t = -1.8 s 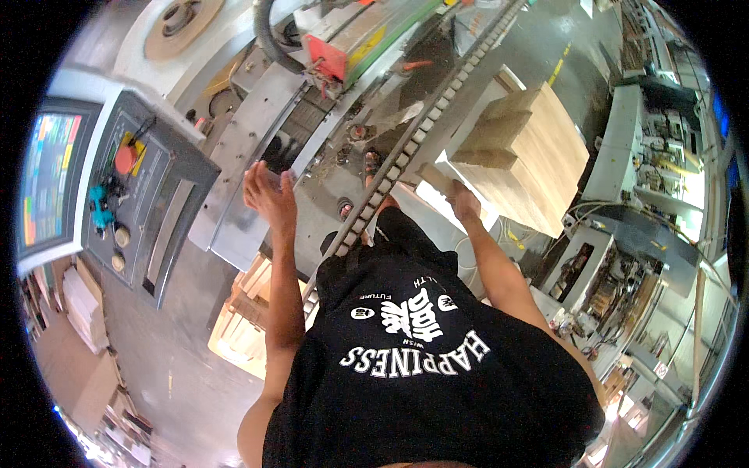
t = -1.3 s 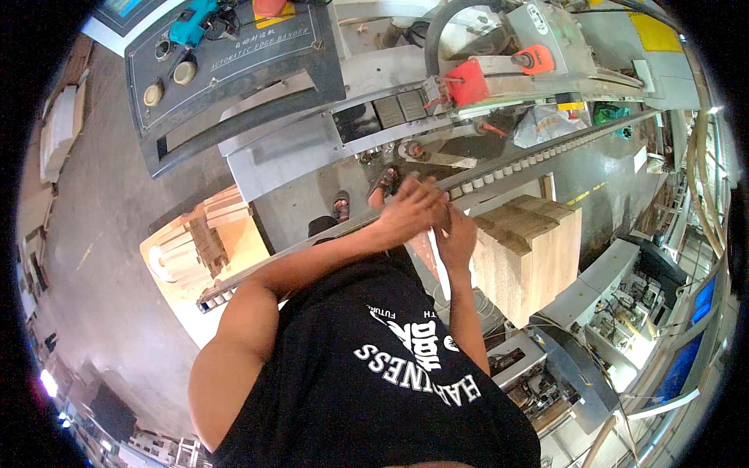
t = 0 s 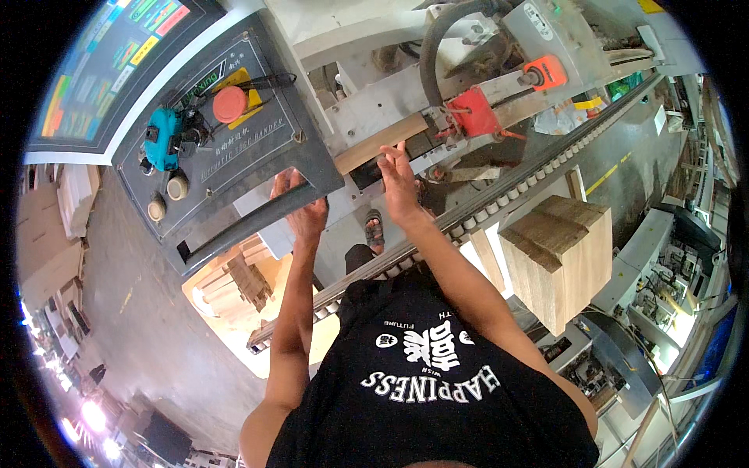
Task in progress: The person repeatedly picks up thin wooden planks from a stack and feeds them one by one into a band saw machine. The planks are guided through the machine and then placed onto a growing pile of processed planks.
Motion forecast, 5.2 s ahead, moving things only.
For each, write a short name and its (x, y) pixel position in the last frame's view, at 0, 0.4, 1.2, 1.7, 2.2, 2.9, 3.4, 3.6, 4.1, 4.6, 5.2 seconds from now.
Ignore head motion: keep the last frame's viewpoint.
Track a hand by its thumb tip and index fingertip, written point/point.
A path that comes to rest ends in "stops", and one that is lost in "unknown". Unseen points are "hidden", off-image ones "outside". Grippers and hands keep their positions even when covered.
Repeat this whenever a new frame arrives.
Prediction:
thin wooden plank: (372, 145) (395, 132) hidden hidden hidden hidden hidden hidden hidden hidden hidden
thin wooden plank: (487, 260) (487, 260) (483, 248) (477, 268) (369, 205) (357, 155) (381, 140) (400, 133) (448, 135) hidden hidden
thin wooden plank: hidden hidden hidden hidden hidden (486, 257) (486, 257) (486, 257) (486, 257) (477, 243) (429, 230)
left hand: (318, 187)/(297, 171) (373, 157)/(352, 134) (399, 173)/(386, 152) (465, 248)/(473, 226) (363, 198)/(349, 179) (313, 195)/(280, 182) (343, 178)/(314, 153) (363, 163)/(338, 136) (415, 130)/(384, 98) (386, 206)/(379, 182) (440, 246)/(447, 222)
right hand: (384, 160)/(383, 145) (410, 155)/(417, 142) (476, 257)/(491, 243) (487, 252)/(501, 235) (414, 200)/(423, 181) (372, 167)/(365, 152) (410, 149)/(404, 144) (415, 148)/(413, 135) (465, 240)/(470, 237) (476, 261)/(487, 254) (450, 246)/(460, 231)

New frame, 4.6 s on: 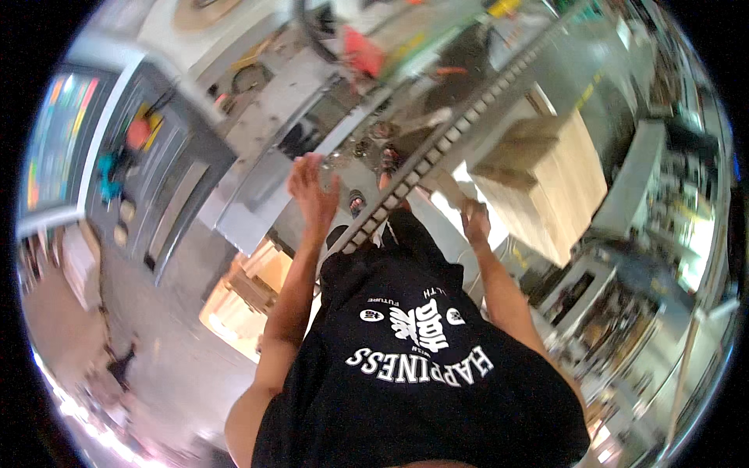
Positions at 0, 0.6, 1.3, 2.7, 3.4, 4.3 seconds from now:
thin wooden plank: (452, 191) (380, 187) (290, 135) (324, 93) hidden hidden
narrow stack of wooden planks: (518, 213) (518, 213) (518, 213) (518, 213) (518, 213) (490, 189)
left hand: (332, 177)/(315, 155) (397, 200)/(394, 173) (286, 162)/(253, 156) (327, 99)/(290, 85) (454, 180)/(448, 168) (431, 161)/(441, 148)
right hand: (456, 209)/(466, 199) (409, 197)/(412, 178) (294, 159)/(309, 136) (392, 175)/(393, 167) (519, 256)/(506, 246) (542, 222)/(521, 204)

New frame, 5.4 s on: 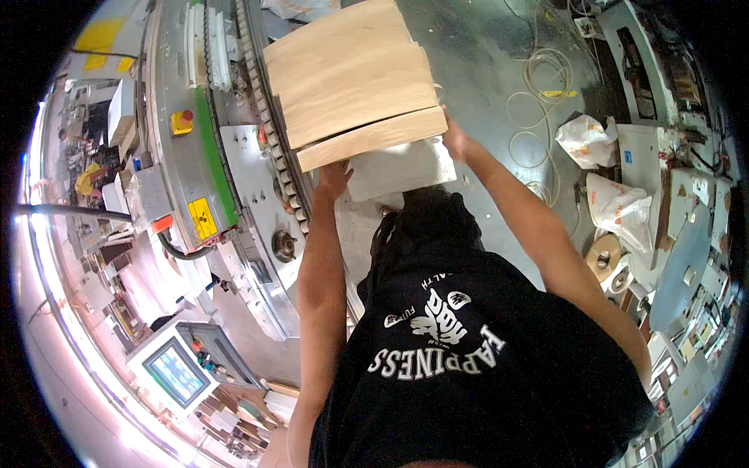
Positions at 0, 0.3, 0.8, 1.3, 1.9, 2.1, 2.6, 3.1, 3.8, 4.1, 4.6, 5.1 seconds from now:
narrow stack of wooden planks: (372, 138) (365, 150) (362, 179) (368, 180) (362, 183) stops
thin wooden plank: hidden hidden hidden (347, 185) (281, 260) (271, 280) (254, 271) (249, 266) (240, 242) hidden hidden hidden
thin wooden plank: hidden hidden hidden hidden hidden hidden hidden hidden (323, 202) (337, 200) (294, 209) (255, 274)
left hand: (317, 155)/(334, 144) (328, 174)/(331, 159) (317, 190)/(328, 182) (353, 204)/(325, 181) (296, 270)/(277, 273) (282, 284)/(268, 289) (280, 291)/(267, 300) (278, 292)/(265, 299) (248, 250)/(229, 263) (257, 266)/(246, 270) (285, 263)/(257, 261) (289, 286)/(273, 286)
right hand: (439, 105)/(424, 111) (432, 114)/(420, 119) (431, 139)/(420, 142) (448, 143)/(440, 145) (413, 208)/(413, 202) (342, 243)/(344, 235) (254, 273)/(257, 267) (249, 266)/(250, 260) (280, 291)/(274, 274) (350, 223)/(332, 190) (330, 204)/(304, 188) (281, 268)/(263, 259)

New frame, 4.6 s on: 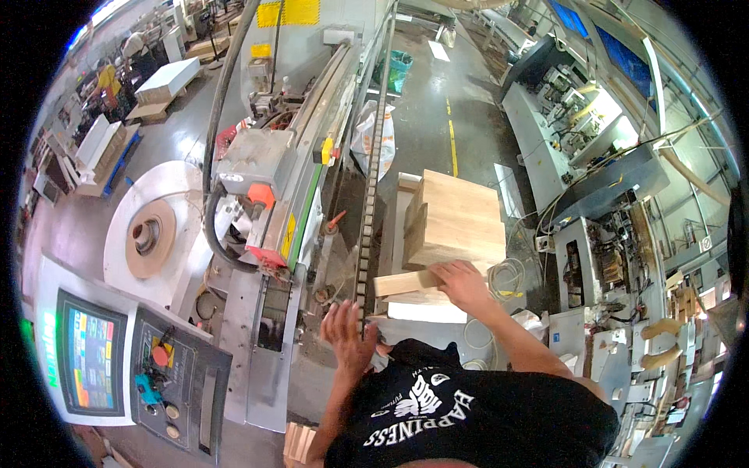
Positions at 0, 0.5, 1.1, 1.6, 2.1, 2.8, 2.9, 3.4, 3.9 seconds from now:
thin wooden plank: (419, 280) (292, 325) (260, 335) (264, 317) (265, 297) hidden hidden hidden hidden
left hand: (369, 321)/(350, 305) (296, 361)/(279, 351) (269, 374)/(254, 373) (272, 361)/(253, 363) (273, 322)/(247, 320) (283, 337)/(261, 337) (283, 344)/(261, 345) (283, 360)/(262, 363) (293, 346)/(273, 342)
right hand: (439, 290)/(431, 270) (333, 331)/(318, 314) (265, 331)/(265, 327) (275, 309)/(275, 306) (285, 310)/(284, 309) (380, 369)/(380, 368) (377, 372)/(376, 370) (374, 368)/(368, 358) (371, 371)/(361, 350)

